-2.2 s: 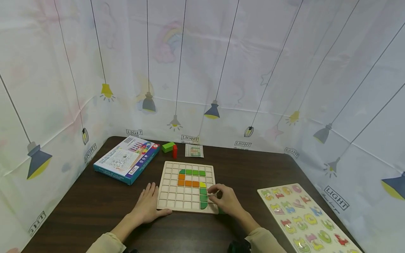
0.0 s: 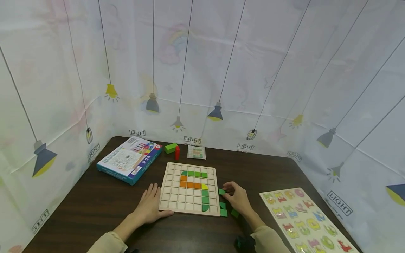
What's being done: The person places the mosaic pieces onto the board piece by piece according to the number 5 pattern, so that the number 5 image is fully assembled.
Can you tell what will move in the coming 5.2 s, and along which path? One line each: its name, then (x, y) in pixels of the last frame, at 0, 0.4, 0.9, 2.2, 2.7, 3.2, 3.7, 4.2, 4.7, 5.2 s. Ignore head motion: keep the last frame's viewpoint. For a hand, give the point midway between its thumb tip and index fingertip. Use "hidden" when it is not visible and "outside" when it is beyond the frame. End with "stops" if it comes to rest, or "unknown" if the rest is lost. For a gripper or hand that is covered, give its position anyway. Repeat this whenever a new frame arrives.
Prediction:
dark green square tile: (222, 192) (218, 192) (202, 201) (197, 207) stops
dark green square tile: (224, 213) (224, 213) (224, 213) (224, 213) (224, 213) (224, 213) (223, 212) (224, 209) (217, 204) (198, 203)
right hand: (230, 188) (226, 188) (210, 196) (207, 198) (223, 198) (230, 205) (229, 208) (229, 205) (223, 199) (203, 199)

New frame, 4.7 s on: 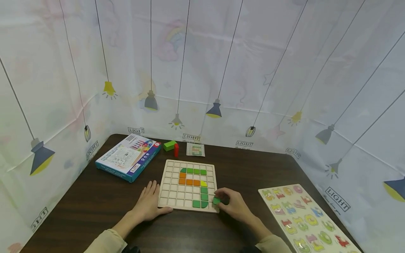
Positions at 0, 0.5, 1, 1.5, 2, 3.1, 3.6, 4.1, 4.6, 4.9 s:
dark green square tile: (216, 201) (197, 200) (188, 202) stops
dark green quarter-circle tile: (221, 200) (221, 200) (221, 200) (221, 200) (221, 200) (222, 199) (221, 200) (222, 198) (212, 194) (198, 196)
right hand: (222, 196) (202, 196) (194, 197) (195, 197) (202, 194) (228, 195) (228, 195) (229, 194) (220, 190) (206, 191)

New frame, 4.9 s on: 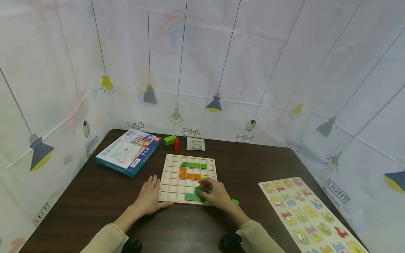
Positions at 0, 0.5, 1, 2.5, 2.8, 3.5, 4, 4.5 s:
dark green quarter-circle tile: (199, 190) (182, 193) stops
light green square tile: (235, 202) (235, 202) (235, 202) hidden hidden (235, 201) (229, 196) (208, 188)
right hand: (207, 186) (190, 188) (189, 189) (234, 191) (237, 194) (239, 197) (233, 192) (213, 184)

